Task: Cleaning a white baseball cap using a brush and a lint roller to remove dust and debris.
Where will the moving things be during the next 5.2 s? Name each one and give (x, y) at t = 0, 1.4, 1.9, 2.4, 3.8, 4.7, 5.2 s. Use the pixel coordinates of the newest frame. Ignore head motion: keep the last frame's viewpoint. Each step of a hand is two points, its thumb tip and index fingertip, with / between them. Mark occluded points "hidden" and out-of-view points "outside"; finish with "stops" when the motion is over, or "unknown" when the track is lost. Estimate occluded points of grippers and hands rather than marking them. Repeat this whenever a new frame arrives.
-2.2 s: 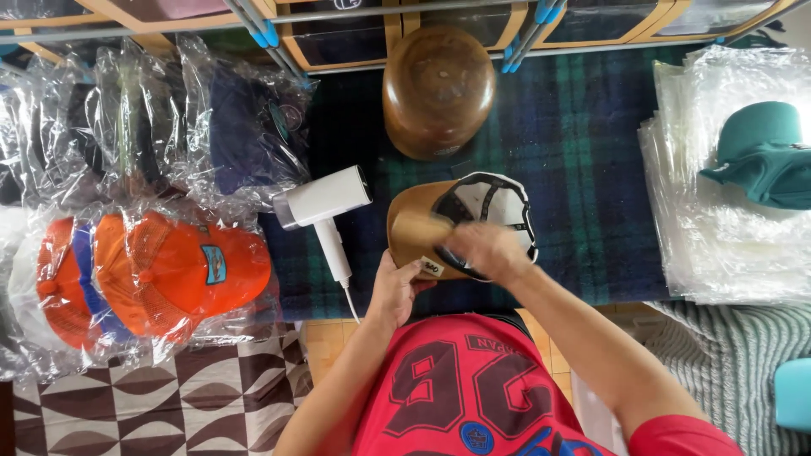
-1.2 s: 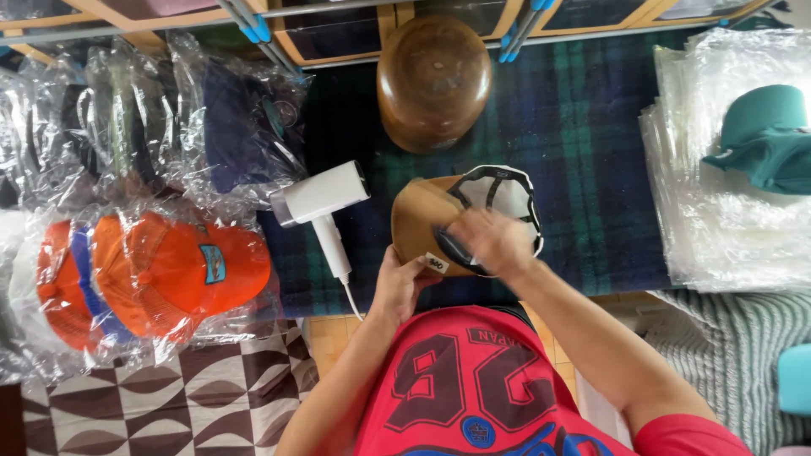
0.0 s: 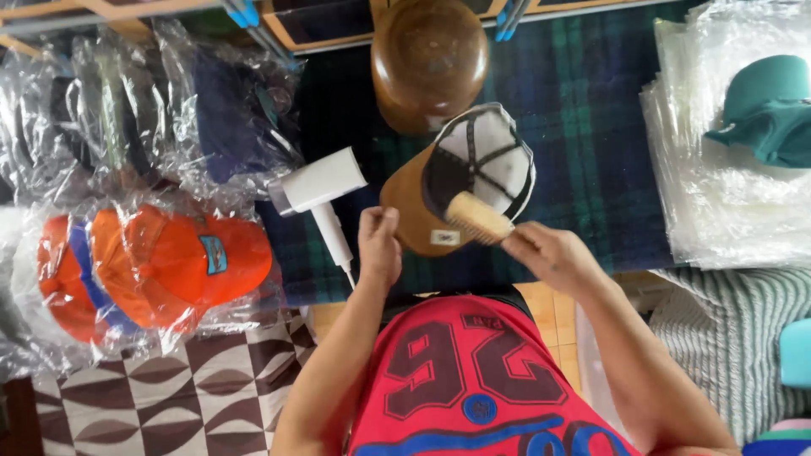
white baseball cap with tan brim: (464, 181) (440, 184) (455, 196) (440, 191) (452, 194) (459, 199) (468, 188)
wooden brush: (484, 220) (476, 228) (481, 218) (466, 211) (465, 181) (489, 193) (448, 199)
left hand: (394, 209)/(390, 207) (406, 231)/(412, 221) (416, 246)/(410, 230) (429, 246)/(421, 236) (431, 245)/(421, 237) (423, 239)/(417, 233) (421, 229)/(417, 221)
right hand: (509, 246)/(514, 241) (487, 255)/(502, 260) (503, 249)/(506, 228) (489, 239)/(482, 223) (485, 210)/(488, 201) (513, 221)/(515, 208) (459, 225)/(459, 210)

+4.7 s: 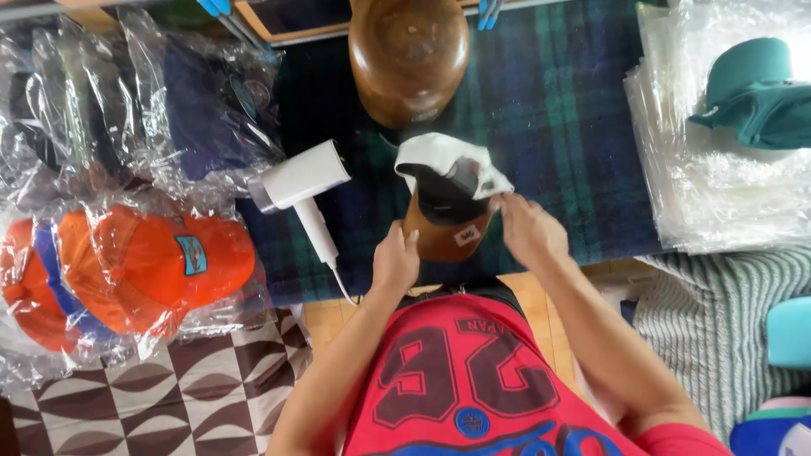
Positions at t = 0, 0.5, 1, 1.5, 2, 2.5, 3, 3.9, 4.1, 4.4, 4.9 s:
white baseball cap with tan brim: (449, 190) (457, 178) (456, 172) (437, 170) (439, 174) (433, 170) (431, 172) (430, 177) (412, 179) (431, 178) (430, 178)
wooden brush: (479, 184) (438, 190) (486, 172) (428, 208) (483, 172) (436, 212) (443, 200) (466, 176) (480, 194) (427, 182) (463, 188)
left hand: (413, 231)/(406, 226) (410, 220)/(406, 213) (408, 226)/(403, 219) (390, 217)/(382, 211) (388, 220)/(381, 216) (388, 221)/(381, 216) (391, 222)/(382, 217) (379, 219)/(374, 215) (365, 219)/(365, 214) (382, 227)/(380, 219) (380, 225)/(370, 220)
right hand: (504, 211)/(505, 198) (449, 216)/(449, 201) (489, 198)/(491, 198) (441, 231)/(449, 224) (489, 204)/(503, 201) (457, 241)/(464, 238) (466, 231)/(469, 229) (483, 211)/(486, 206) (497, 219)/(508, 216) (438, 205)/(433, 205) (483, 215)/(488, 213)

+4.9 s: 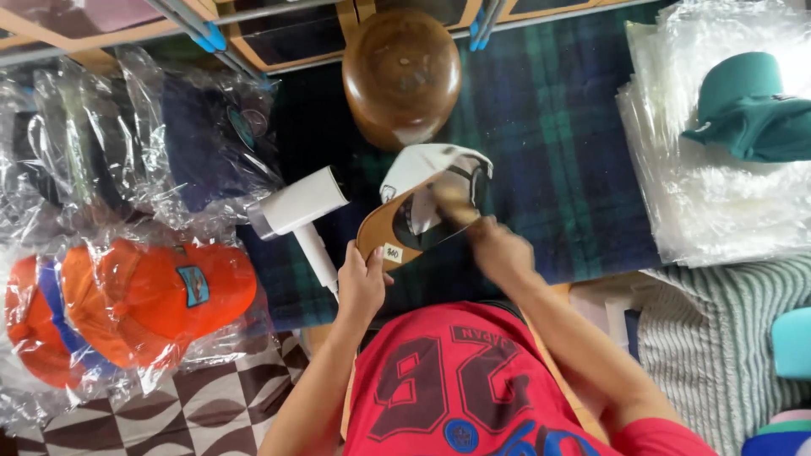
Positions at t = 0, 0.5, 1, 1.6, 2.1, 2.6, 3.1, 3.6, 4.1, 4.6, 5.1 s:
white baseball cap with tan brim: (426, 200) (437, 188) (434, 185) (449, 187) (444, 186) (446, 183) (441, 193) stops
wooden brush: (459, 206) (452, 221) (438, 213) (451, 230) (457, 200) (434, 227) (422, 264) (447, 257) (459, 197) (439, 251) (416, 265)
left hand: (378, 249)/(368, 244) (425, 165)/(406, 142) (419, 170)/(416, 152) (457, 168)/(451, 159) (449, 167)/(449, 151) (424, 155)/(427, 144) (431, 157)/(432, 149) (439, 159)/(432, 150) (437, 166)/(433, 152) (434, 161)/(434, 151) (427, 164)/(428, 154)
right hand: (480, 232)/(485, 230) (475, 248)/(482, 235) (451, 242)/(457, 233) (465, 254)/(474, 247) (464, 221)/(475, 216) (451, 249)/(458, 239) (442, 281)/(448, 270) (474, 281)/(480, 271) (471, 224)/(481, 220) (465, 269)/(469, 264) (443, 274)/(442, 268)

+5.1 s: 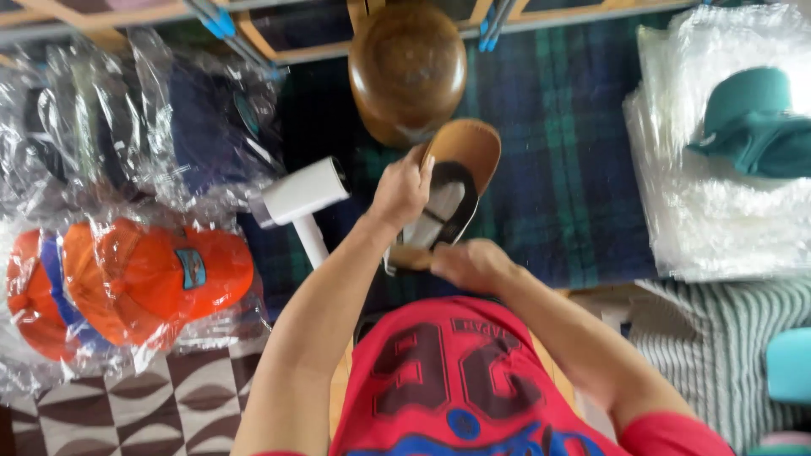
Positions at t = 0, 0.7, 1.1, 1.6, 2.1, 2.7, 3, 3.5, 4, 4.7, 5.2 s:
white baseball cap with tan brim: (445, 190) (451, 187) (450, 197) (455, 183) (450, 190) (449, 198) (442, 197) (444, 194) (445, 199) (399, 182) (437, 210)
wooden brush: (413, 258) (485, 211) (479, 210) (425, 210) (450, 191) (485, 187) (476, 186) (437, 220) (463, 189) (537, 193) (544, 186)
left hand: (429, 158)/(432, 148) (408, 228)/(392, 226) (400, 210)/(387, 199) (431, 236)/(419, 231) (428, 245)/(416, 238) (405, 237)/(403, 233) (402, 229)/(399, 226) (407, 215)/(405, 204) (408, 210)/(405, 198) (390, 233)/(408, 202) (453, 303)/(464, 279)
right hand: (440, 269)/(439, 263) (505, 245)/(506, 245) (495, 236)/(502, 232) (442, 237)/(443, 225) (473, 215)/(475, 200) (497, 212)/(500, 199) (498, 218)/(497, 199) (455, 245)/(462, 240) (485, 219)/(487, 211) (533, 218)/(534, 215) (481, 178)/(482, 169)

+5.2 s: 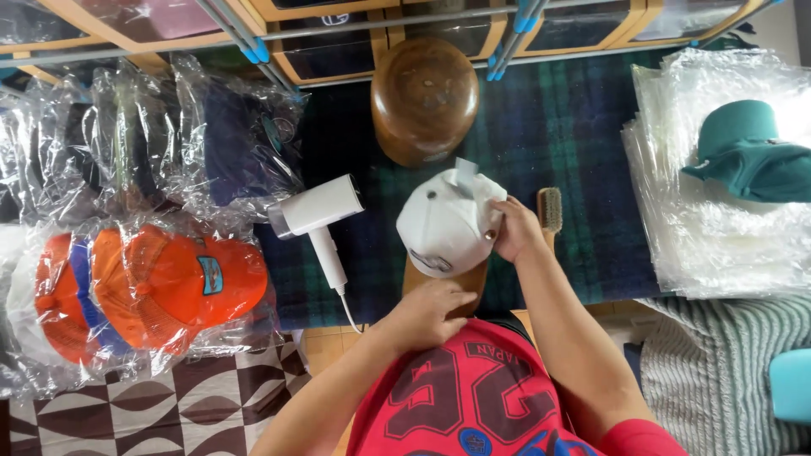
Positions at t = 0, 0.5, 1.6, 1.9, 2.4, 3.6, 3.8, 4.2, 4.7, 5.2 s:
white baseball cap with tan brim: (449, 231) (440, 239) (426, 102) (439, 194) (442, 217) (443, 224) (439, 227) (442, 218) stops
wooden brush: (550, 214) (550, 214) (550, 214) (550, 214) (550, 214) (550, 214) (550, 214) (550, 214) (556, 208) (465, 153)
left hand: (465, 320)/(476, 296) (407, 205)/(409, 183) (364, 56)/(375, 68) (376, 146)/(389, 146) (381, 177)/(387, 174) (408, 200)/(399, 170) (417, 157)/(418, 147) (374, 158)/(383, 154) (403, 269)/(383, 250) (447, 248)/(434, 229)
right hand: (490, 201)/(491, 193) (494, 205)/(466, 172) (457, 41)/(450, 47) (473, 128)/(462, 130) (487, 144)/(463, 142) (490, 204)/(495, 178) (462, 160)/(453, 145) (492, 146)/(488, 135) (567, 247)/(575, 227) (498, 190)/(493, 171)

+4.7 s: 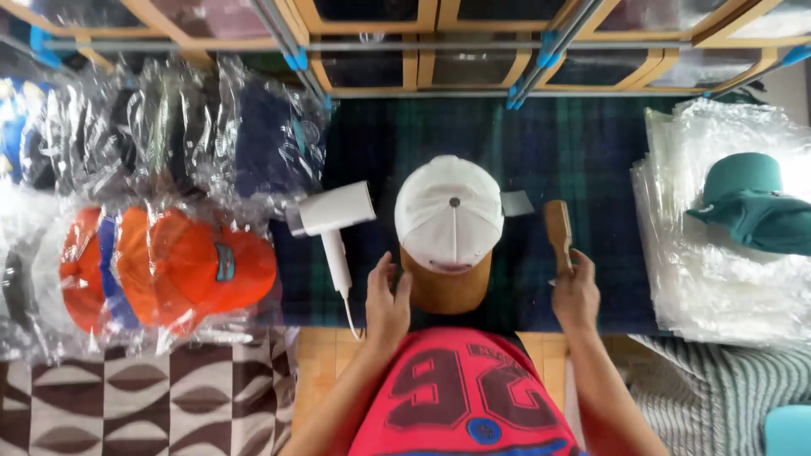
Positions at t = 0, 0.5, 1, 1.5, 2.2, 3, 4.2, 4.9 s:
wooden brush: (559, 234) (476, 170) (450, 185) (503, 153) (510, 169) (454, 162) (525, 226) (510, 232)
left hand: (406, 275)/(388, 256) (450, 258)/(440, 239) (458, 251)/(455, 240) (459, 243)/(456, 228) (456, 242)/(455, 225) (458, 245)/(453, 231) (486, 193)/(478, 159) (477, 200)/(453, 163)
right hand: (567, 273)/(575, 255) (504, 209)/(501, 190) (487, 225)/(478, 201) (525, 196)/(532, 172) (541, 200)/(540, 184) (492, 193)/(490, 184) (533, 269)/(526, 256) (512, 259)/(497, 260)

